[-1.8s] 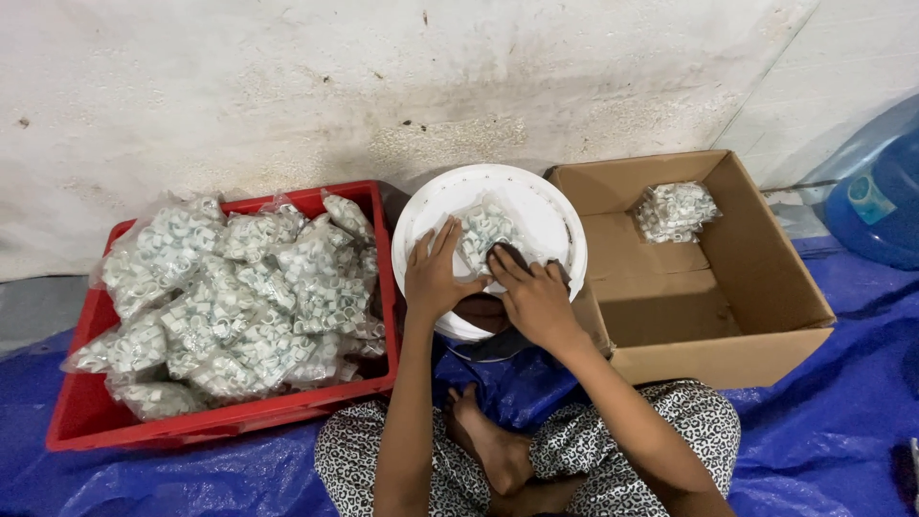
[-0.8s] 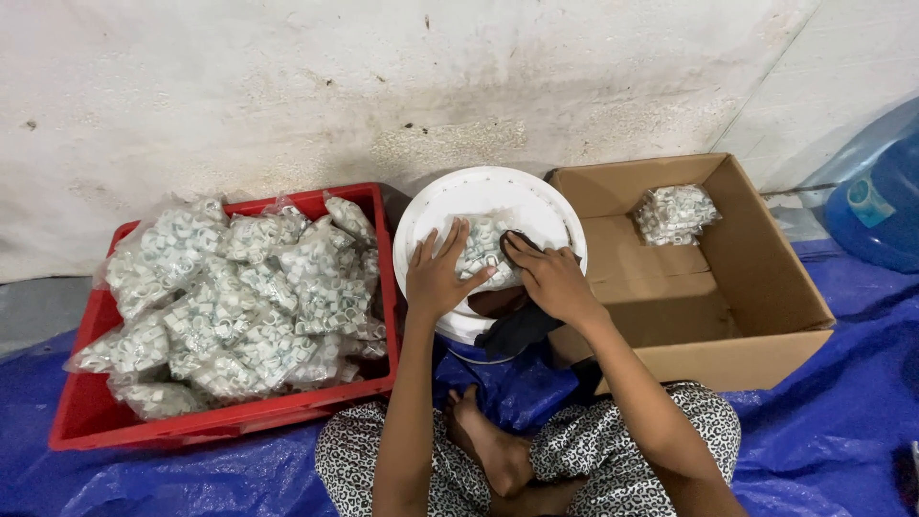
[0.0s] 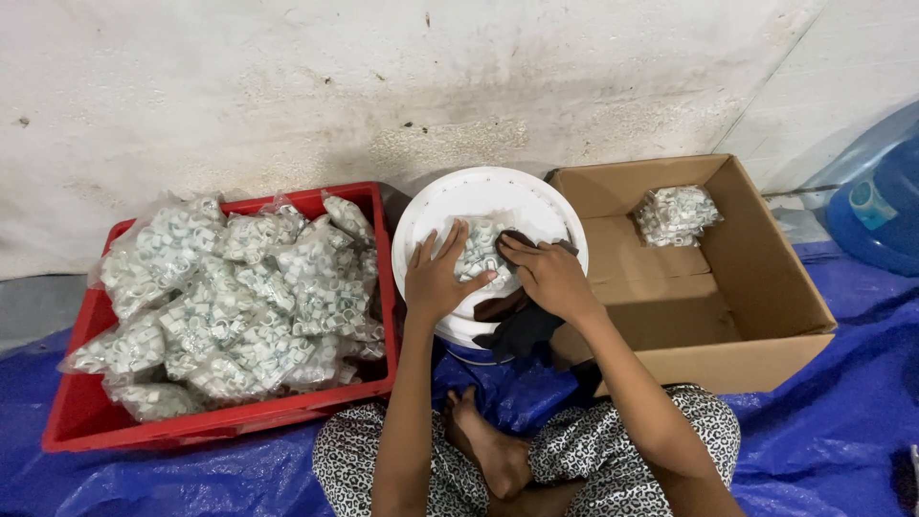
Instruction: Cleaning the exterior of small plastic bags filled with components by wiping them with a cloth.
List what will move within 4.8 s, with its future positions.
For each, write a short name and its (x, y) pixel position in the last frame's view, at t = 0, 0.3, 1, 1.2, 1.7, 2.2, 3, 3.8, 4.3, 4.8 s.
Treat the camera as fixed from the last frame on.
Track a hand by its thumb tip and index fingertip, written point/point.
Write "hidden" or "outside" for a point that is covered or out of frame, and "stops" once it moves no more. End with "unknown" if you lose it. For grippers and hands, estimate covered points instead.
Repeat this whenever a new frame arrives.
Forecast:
right hand: (523, 265)/(501, 249) (523, 262)/(501, 246) (532, 281)/(512, 265) (530, 281)/(511, 274) (528, 279)/(508, 262) (513, 301)/(494, 298) (512, 300)/(490, 278) (515, 294)/(499, 261) (503, 298)/(487, 268) (502, 299)/(483, 274)

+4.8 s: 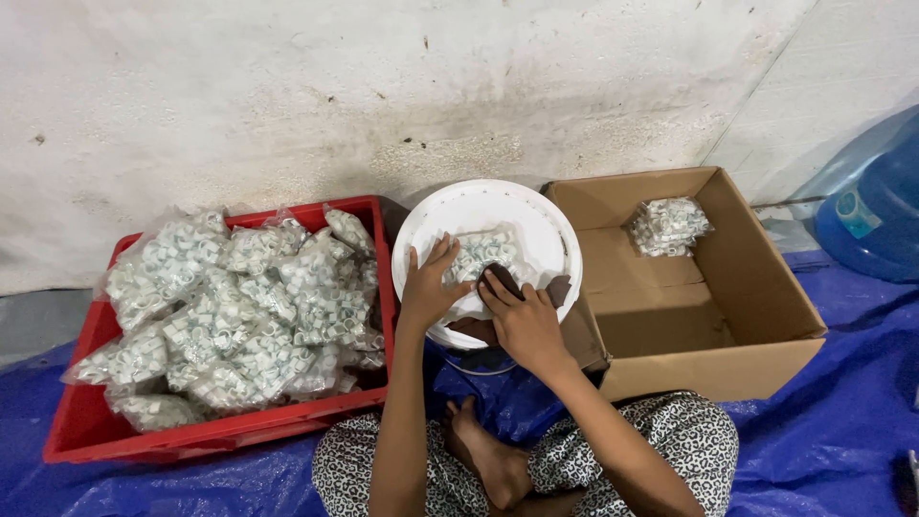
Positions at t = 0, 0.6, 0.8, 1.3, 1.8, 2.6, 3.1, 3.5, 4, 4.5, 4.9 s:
right hand: (498, 311)/(479, 286) (511, 298)/(510, 263) (510, 302)/(504, 268) (519, 291)/(503, 266) (480, 312)/(463, 284) (494, 311)/(480, 280) (491, 313)/(477, 285) (491, 313)/(475, 283) (497, 311)/(486, 275) (495, 309)/(481, 274) (499, 307)/(493, 269)

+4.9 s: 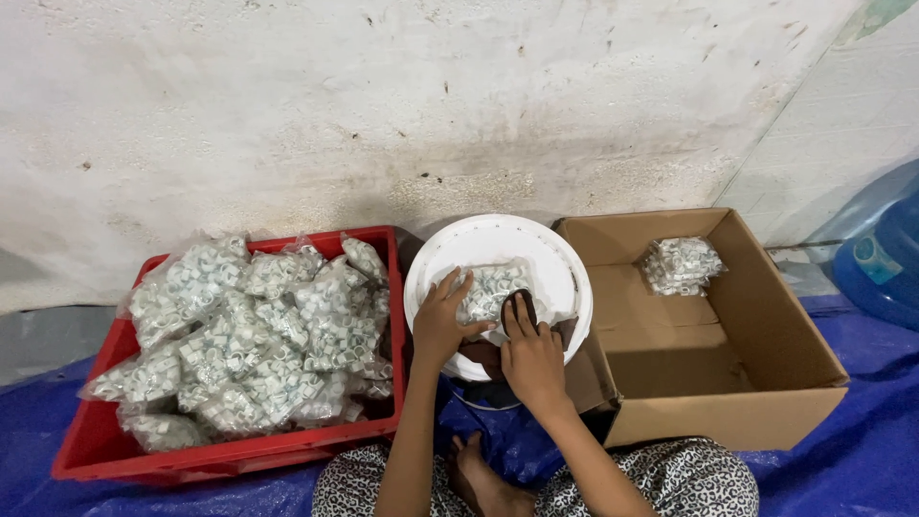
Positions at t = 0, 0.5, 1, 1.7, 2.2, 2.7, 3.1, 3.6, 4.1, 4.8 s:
left hand: (494, 327)/(472, 272) (496, 329)/(472, 274) (490, 328)/(472, 274) (497, 327)/(472, 273) (482, 311)/(465, 276) (491, 305)/(462, 273) (492, 306)/(466, 272) (498, 328)/(468, 271) (497, 313)/(474, 284) (499, 316)/(477, 288)
right hand: (510, 342)/(506, 304) (510, 341)/(509, 305) (500, 347)/(483, 318) (516, 340)/(505, 304) (528, 335)/(518, 303) (511, 348)/(491, 325) (532, 340)/(507, 314) (533, 331)/(523, 303) (517, 352)/(497, 327) (536, 325)/(511, 296)

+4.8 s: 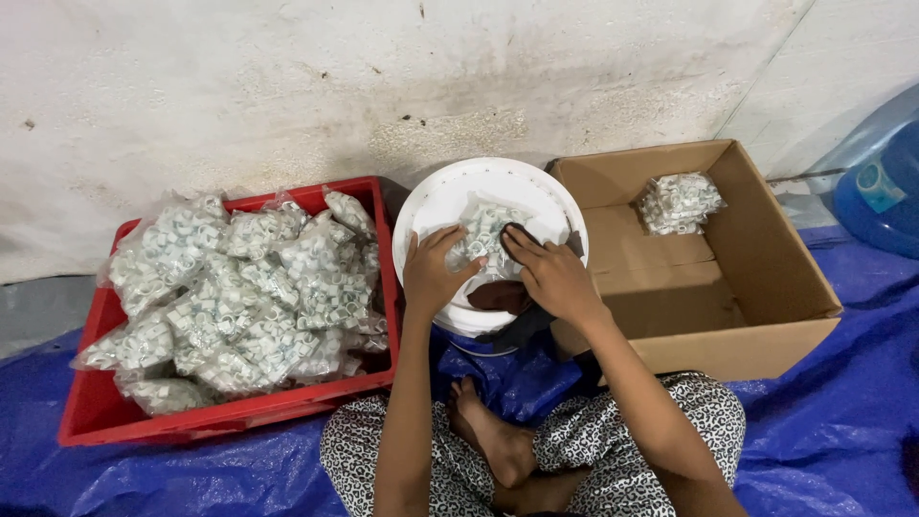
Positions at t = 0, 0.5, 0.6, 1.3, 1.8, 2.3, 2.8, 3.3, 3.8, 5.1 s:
left hand: (490, 259)/(466, 232) (500, 272)/(462, 225) (496, 275)/(464, 223) (492, 278)/(464, 214) (486, 270)/(463, 213) (492, 269)/(461, 217) (491, 268)/(461, 216) (494, 268)/(462, 215) (493, 267)/(461, 216) (490, 260)/(458, 208)
right hand: (529, 267)/(502, 238) (519, 285)/(498, 253) (519, 283)/(497, 252) (506, 288)/(488, 254) (499, 291)/(477, 257) (521, 282)/(496, 252) (536, 245)/(520, 223) (531, 258)/(516, 230) (520, 267)/(500, 238) (520, 253)/(503, 224)

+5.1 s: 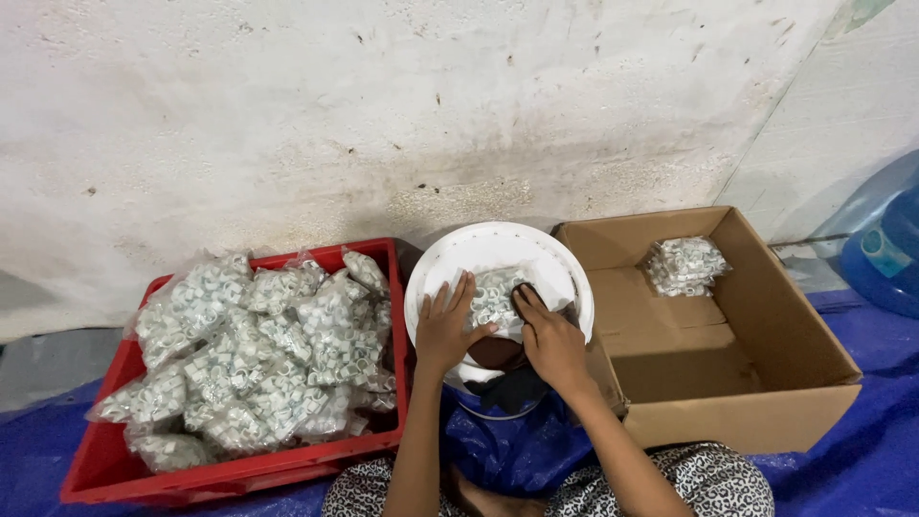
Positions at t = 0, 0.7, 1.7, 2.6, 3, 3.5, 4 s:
right hand: (530, 322)/(514, 294) (526, 336)/(502, 314) (525, 331)/(519, 299) (516, 343)/(502, 332) (520, 336)/(512, 303) (519, 340)/(506, 306) (518, 344)/(501, 314)

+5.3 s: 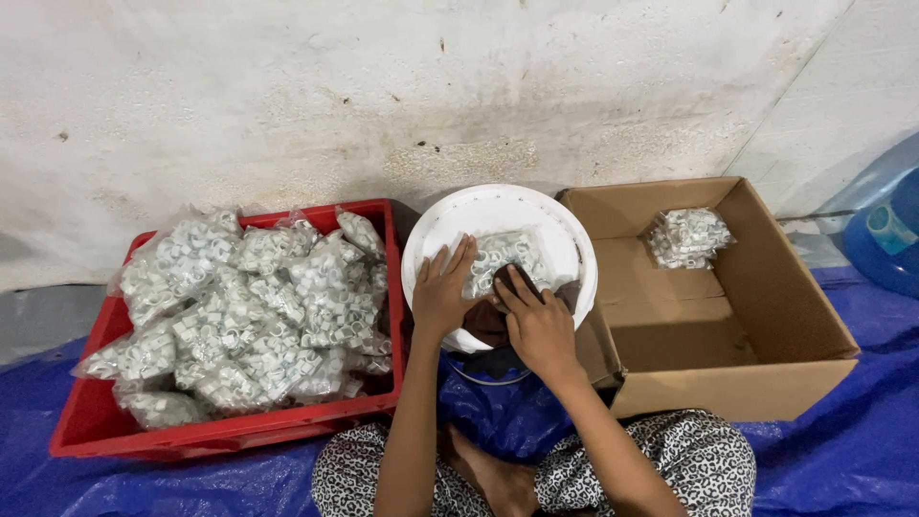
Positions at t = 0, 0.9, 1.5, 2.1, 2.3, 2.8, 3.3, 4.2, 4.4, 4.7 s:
right hand: (514, 311)/(495, 283) (518, 309)/(523, 269) (520, 310)/(516, 271) (519, 311)/(520, 269) (517, 314)/(506, 277) (517, 311)/(525, 271) (518, 312)/(520, 273) (522, 309)/(517, 269) (516, 316)/(494, 285) (527, 304)/(513, 266)

